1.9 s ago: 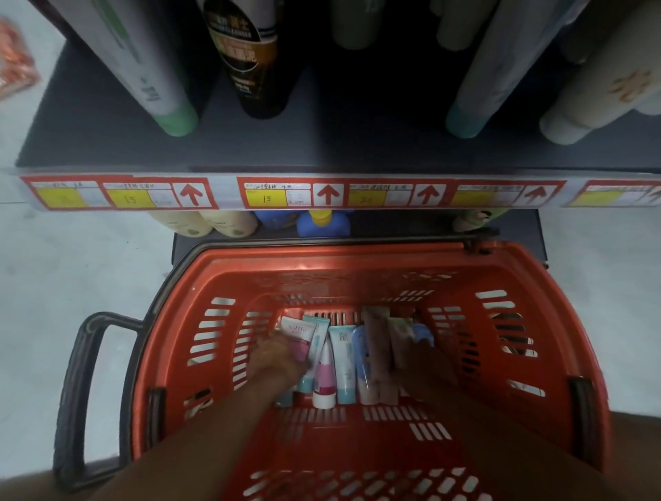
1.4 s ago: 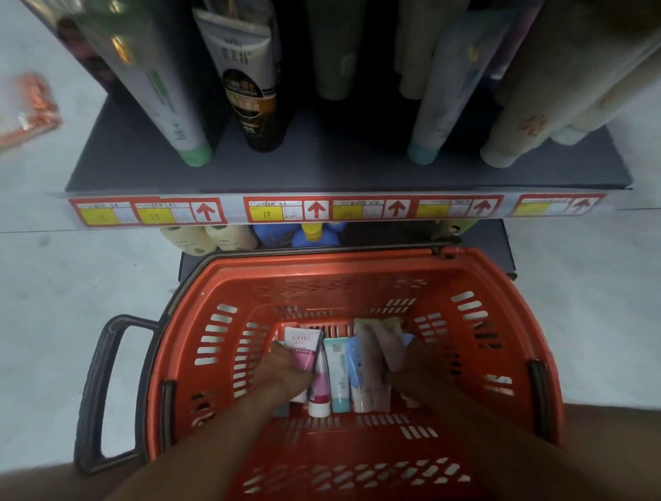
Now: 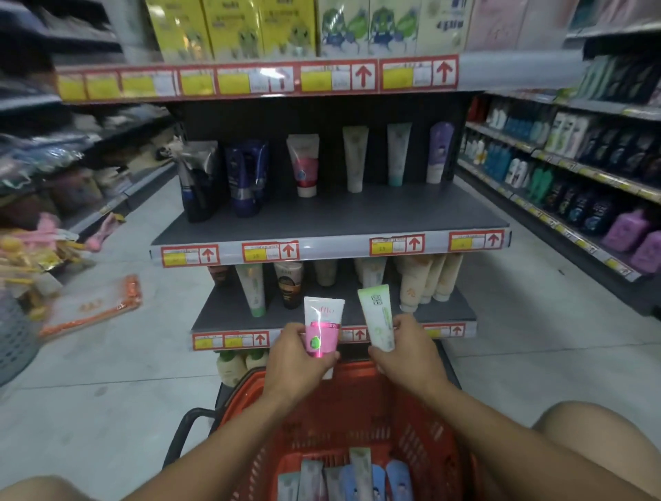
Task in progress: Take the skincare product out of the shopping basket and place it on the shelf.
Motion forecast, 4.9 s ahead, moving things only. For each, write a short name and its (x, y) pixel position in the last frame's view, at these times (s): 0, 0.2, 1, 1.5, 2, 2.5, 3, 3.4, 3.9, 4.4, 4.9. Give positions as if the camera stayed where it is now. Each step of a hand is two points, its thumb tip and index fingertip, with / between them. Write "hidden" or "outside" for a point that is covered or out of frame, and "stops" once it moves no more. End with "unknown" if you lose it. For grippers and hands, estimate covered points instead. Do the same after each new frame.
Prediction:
pink and white Softto tube: (322, 331) (322, 293) (308, 187) (308, 180) (307, 173) (306, 162) stops
green and white tube: (378, 318) (379, 281) (380, 176) (368, 176) (366, 172) (359, 159) stops
left hand: (339, 355)/(311, 331) (341, 317)/(311, 292) (327, 212)/(292, 188) (328, 206)/(296, 186) (323, 202)/(297, 192) (321, 190)/(297, 179) (321, 187)/(303, 186) (319, 189)/(302, 188) (322, 196)/(289, 184) (317, 206)/(307, 199) (316, 218)/(306, 201)
right hand: (368, 349)/(388, 328) (364, 311)/(388, 288) (362, 204)/(392, 183) (352, 206)/(380, 185) (356, 207)/(373, 203) (350, 188)/(365, 187) (345, 186)/(365, 188) (349, 188)/(366, 189) (345, 192)/(366, 189) (361, 198)/(372, 190) (371, 210)/(375, 197)

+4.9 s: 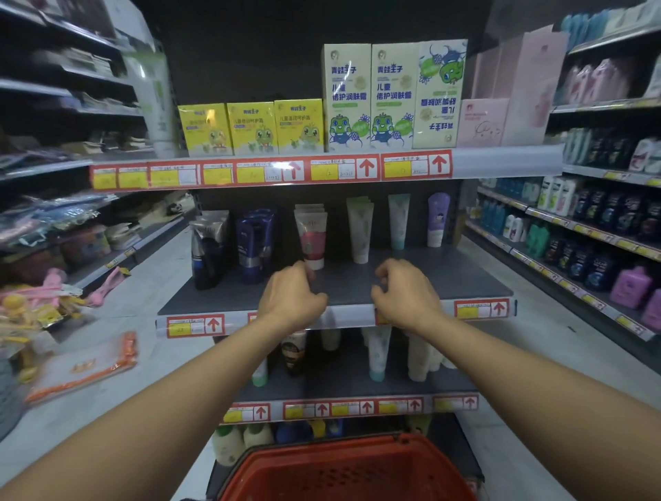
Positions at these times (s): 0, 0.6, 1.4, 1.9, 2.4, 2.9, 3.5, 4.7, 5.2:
pink and white Softto tube: hidden outside outside outside outside outside outside (327, 387) (327, 307)
green and white tube: hidden outside outside outside outside outside outside (389, 390) (395, 300)
left hand: (322, 294)/(313, 276) (330, 402)/(325, 391) outside outside outside outside outside (348, 411)/(322, 390) (345, 326)/(316, 305)
right hand: (376, 285)/(379, 271) (368, 397)/(367, 392) outside outside outside outside outside (375, 418)/(397, 396) (380, 326)/(402, 304)

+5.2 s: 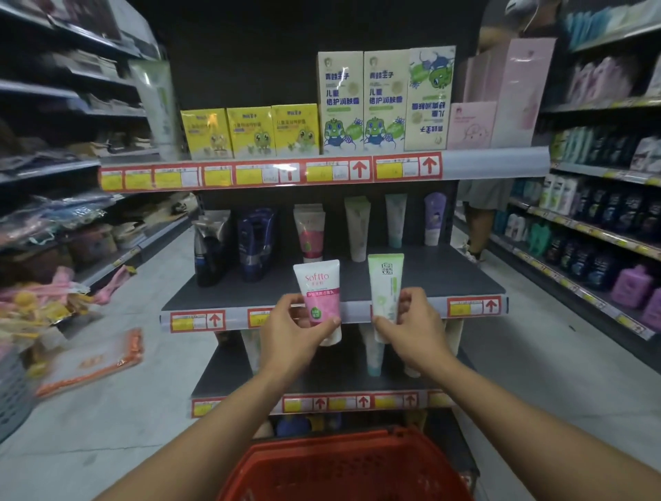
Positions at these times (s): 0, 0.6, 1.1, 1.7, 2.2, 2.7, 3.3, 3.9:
pink and white Softto tube: (321, 300) (312, 251) (311, 254) (308, 241) stops
green and white tube: (385, 292) (371, 251) (368, 251) (358, 235) stops
left hand: (338, 317)/(311, 298) (325, 267)/(303, 252) (326, 280)/(301, 271) (322, 267)/(303, 257) (320, 263)/(305, 257) (319, 263)/(302, 256) (314, 264)/(304, 264) (301, 289)/(295, 277)
right hand: (372, 318)/(393, 297) (362, 272)/(380, 255) (358, 282)/(373, 274) (347, 265)/(365, 256) (349, 262)/(362, 253) (350, 262)/(361, 253) (358, 263)/(367, 261) (375, 285)/(376, 278)

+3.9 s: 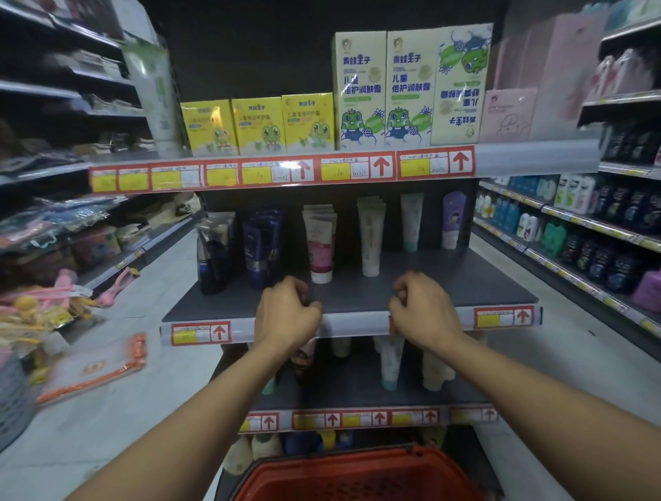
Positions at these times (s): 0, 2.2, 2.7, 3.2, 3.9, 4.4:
teal and white tube: hidden outside outside outside (379, 473) (445, 355)
blue cartoon tube: hidden hidden hidden outside (435, 466) (497, 339)
left hand: (314, 302)/(307, 289) outside outside outside (395, 500)/(363, 467) (458, 380)/(422, 349)

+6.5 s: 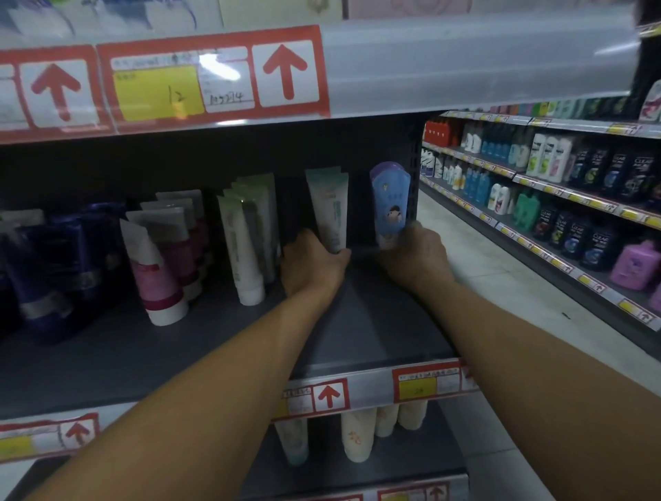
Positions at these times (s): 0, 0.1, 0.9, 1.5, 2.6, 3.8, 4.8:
left hand: (350, 248)/(315, 241) (350, 249)/(317, 242) (350, 248)/(314, 241) (353, 278)/(315, 259) outside outside outside
right hand: (371, 254)/(400, 235) (372, 255)/(401, 237) (371, 256)/(401, 240) (390, 280)/(412, 250) outside/(238, 480) outside outside

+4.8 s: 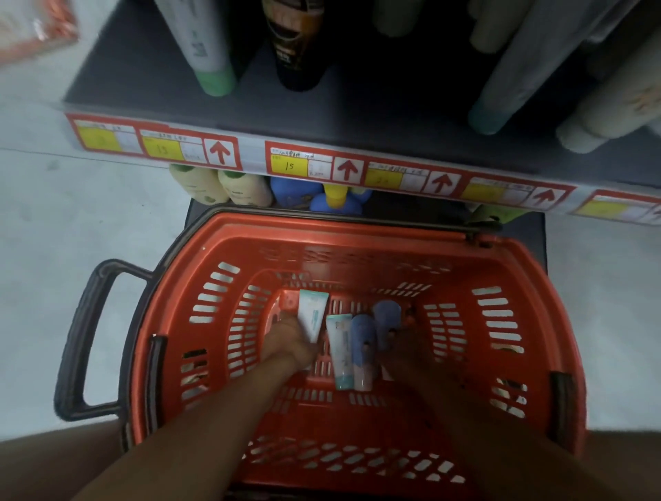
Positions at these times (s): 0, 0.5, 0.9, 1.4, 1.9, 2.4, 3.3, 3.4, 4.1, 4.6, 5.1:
teal and white tube: (311, 317) (340, 313) (429, 308) hidden hidden hidden hidden hidden hidden hidden hidden
blue cartoon tube: (387, 325) (415, 319) (508, 309) hidden hidden hidden hidden hidden hidden hidden hidden
left hand: (320, 343)/(292, 320) (359, 340)/(316, 312) (432, 346)/(386, 306) unknown
right hand: (368, 347)/(396, 327) (399, 346)/(423, 326) (466, 335)/(488, 324) unknown

